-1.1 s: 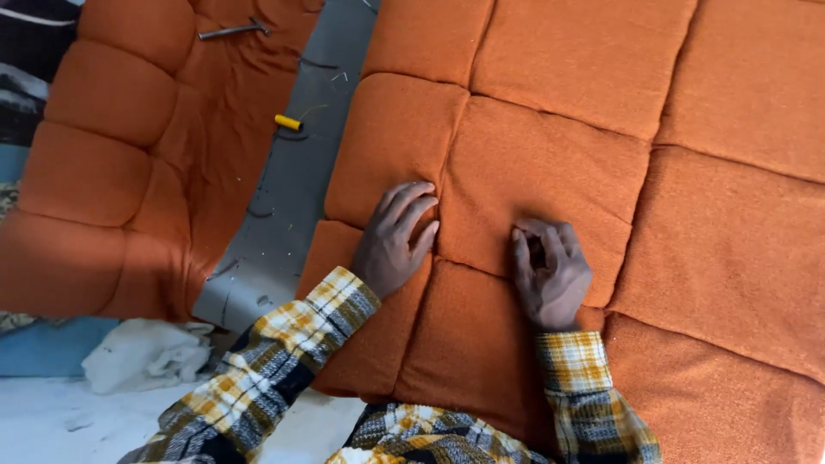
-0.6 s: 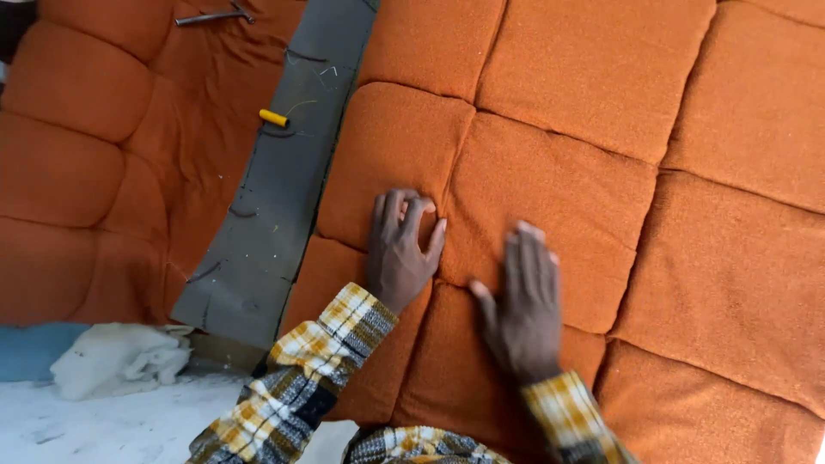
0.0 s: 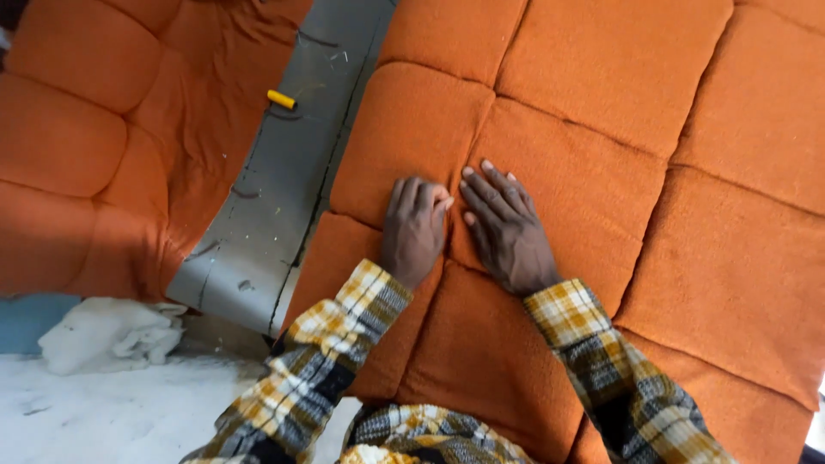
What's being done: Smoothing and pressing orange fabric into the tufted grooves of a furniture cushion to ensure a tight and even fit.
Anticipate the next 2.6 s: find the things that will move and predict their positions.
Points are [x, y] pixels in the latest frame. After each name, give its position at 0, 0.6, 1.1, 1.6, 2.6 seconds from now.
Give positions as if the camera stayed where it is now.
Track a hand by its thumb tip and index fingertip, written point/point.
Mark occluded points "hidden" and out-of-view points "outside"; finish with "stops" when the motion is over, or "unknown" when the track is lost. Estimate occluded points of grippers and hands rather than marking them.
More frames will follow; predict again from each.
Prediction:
left hand: [452, 194]/[439, 208] [450, 219]/[444, 222] [437, 223]/[439, 216] [448, 236]/[447, 237] [447, 265]/[450, 244]
right hand: [464, 214]/[459, 185] [441, 190]/[448, 188] [449, 229]/[450, 226] [453, 229]/[447, 217] [507, 160]/[519, 120]

